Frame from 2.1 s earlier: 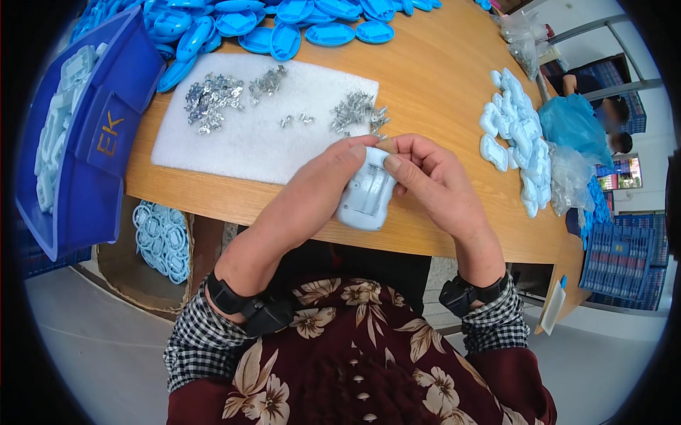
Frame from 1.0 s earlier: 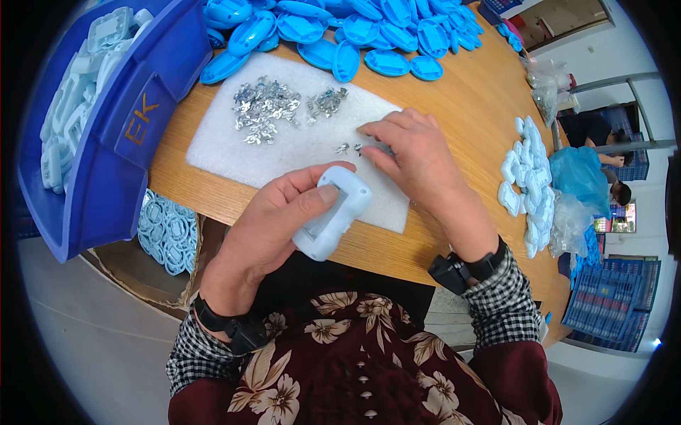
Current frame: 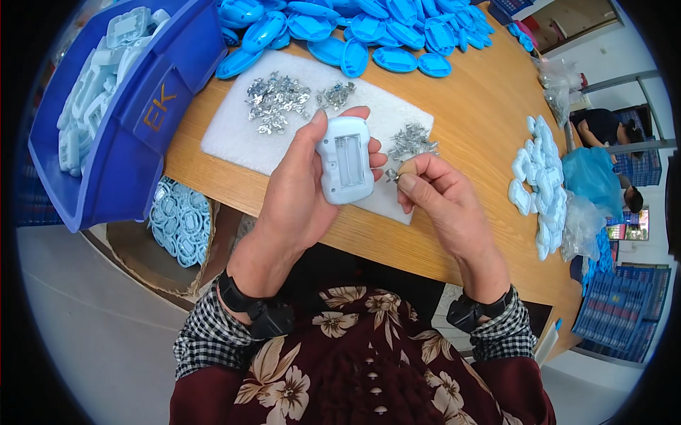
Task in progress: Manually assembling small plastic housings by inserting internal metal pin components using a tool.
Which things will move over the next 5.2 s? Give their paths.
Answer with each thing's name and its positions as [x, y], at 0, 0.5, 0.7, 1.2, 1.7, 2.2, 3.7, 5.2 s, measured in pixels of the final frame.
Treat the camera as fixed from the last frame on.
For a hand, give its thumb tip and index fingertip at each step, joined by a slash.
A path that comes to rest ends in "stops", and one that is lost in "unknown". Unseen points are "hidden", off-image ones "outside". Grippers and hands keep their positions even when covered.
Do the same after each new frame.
pale blue plastic housing: [346, 159] [368, 155] [362, 191] [370, 202] [376, 204] [379, 203] [369, 218] [283, 174]
small metal spring contact: [390, 175] [377, 193] [385, 216] [387, 178] hidden hidden hidden hidden
left hand: [313, 116]/[365, 115] [321, 128]/[359, 103] [347, 145]/[376, 132] [364, 165]/[390, 166] [370, 170]/[389, 172] [373, 171]/[393, 176] [378, 191]/[400, 209] [246, 145]/[286, 118]
right hand: [404, 177]/[398, 178] [387, 196]/[381, 196] [397, 217]/[395, 211] [399, 185]/[408, 182] [400, 191]/[406, 186] [409, 210]/[395, 179] [397, 208]/[397, 199] [326, 119]/[324, 111]

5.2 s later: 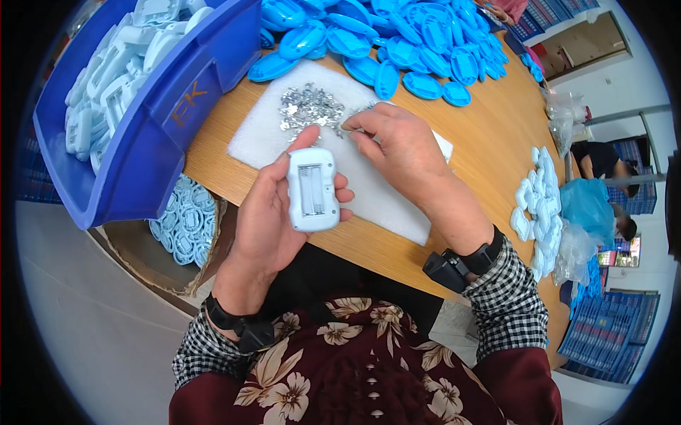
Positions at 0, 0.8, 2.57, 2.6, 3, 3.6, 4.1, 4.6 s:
pale blue plastic housing: [313, 189] [330, 183] [409, 192] [411, 192] [409, 233] [414, 231] [412, 227] [411, 248]
small metal contact plate: [339, 130] [365, 175] [408, 231] [411, 230] [431, 227] hidden hidden hidden
left hand: [280, 155]/[319, 133] [350, 172]/[350, 145] [385, 156]/[415, 141] [388, 158]/[417, 145] [416, 217]/[426, 206] [417, 212]/[424, 200] [411, 206]/[422, 195] [414, 233]/[422, 205]
right hand: [358, 139]/[356, 130] [374, 179]/[378, 170] [417, 233]/[410, 229] [420, 232]/[413, 230] [441, 233]/[438, 231] [438, 225]/[444, 219] [439, 231]/[443, 207] [436, 232]/[424, 223]

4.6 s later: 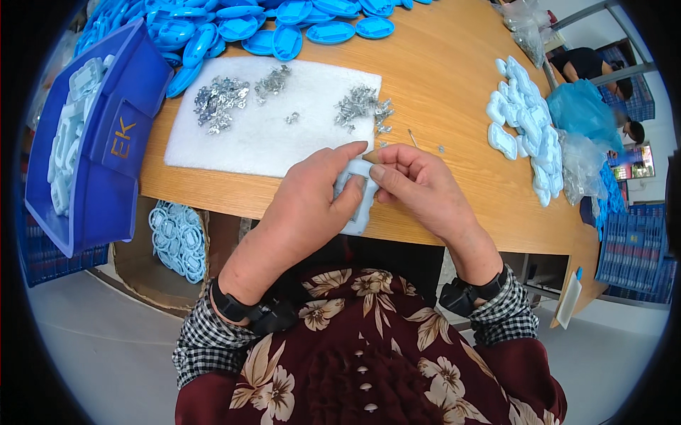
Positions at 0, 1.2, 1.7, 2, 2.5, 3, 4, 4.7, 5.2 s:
pale blue plastic housing: [356, 195] [66, 105] hidden hidden hidden hidden hidden hidden hidden
pile of pale blue housings: [526, 124] [526, 124] [526, 124] [526, 124] [530, 124] [504, 118] [475, 135] [482, 130] [480, 133]
left hand: [352, 179]/[357, 147] [62, 79]/[95, 64] [275, 150]/[272, 126] [388, 189]/[387, 172] [384, 201]/[386, 193] [349, 210]/[345, 211] [363, 201]/[357, 205] [350, 199]/[341, 202] [344, 200]/[340, 202]
right hand: [376, 170]/[366, 165] [457, 187]/[452, 185] [481, 174]/[474, 172] [511, 172]/[507, 170] [529, 125]/[539, 117] [509, 72]/[518, 61] [527, 101]/[529, 101] [553, 131]/[542, 128] [553, 165]/[551, 160]

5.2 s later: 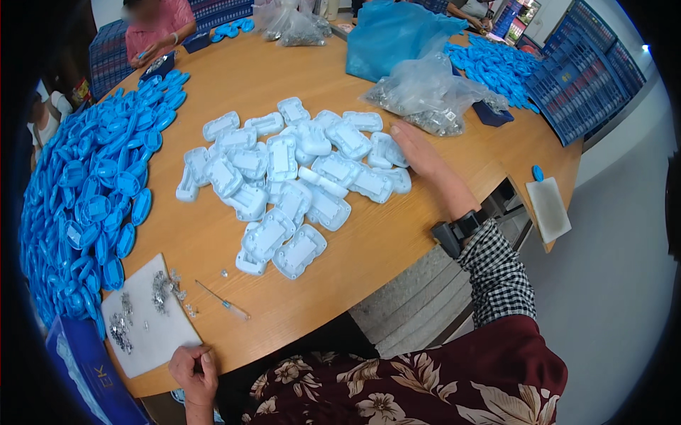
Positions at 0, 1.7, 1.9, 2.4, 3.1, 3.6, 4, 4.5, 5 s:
pale blue plastic housing: [390, 150] [358, 141] [361, 151] [264, 340] [201, 362] [201, 375] [191, 366] [173, 363] [162, 328]
pile of pale blue housings: [293, 181] [277, 177] stops
small metal spring contact: [146, 324] [146, 324] [146, 324] [146, 324] [146, 324] [146, 324] [142, 321] [189, 311] [302, 262]
left hand: [204, 353]/[204, 355] [201, 354]/[202, 357] [205, 354]/[205, 355] [209, 370]/[206, 353] [191, 372]/[194, 342] [189, 391]/[201, 369] [191, 376]/[193, 355] [147, 357]/[164, 341] [131, 319]/[153, 296]
right hand: [387, 130]/[390, 122] [379, 144]/[373, 140] [392, 142]/[376, 144] [268, 326]/[260, 325] [195, 308]/[196, 297] [158, 327]/[150, 322] [148, 325]/[149, 318] [192, 312]/[190, 302] [307, 261]/[301, 248]

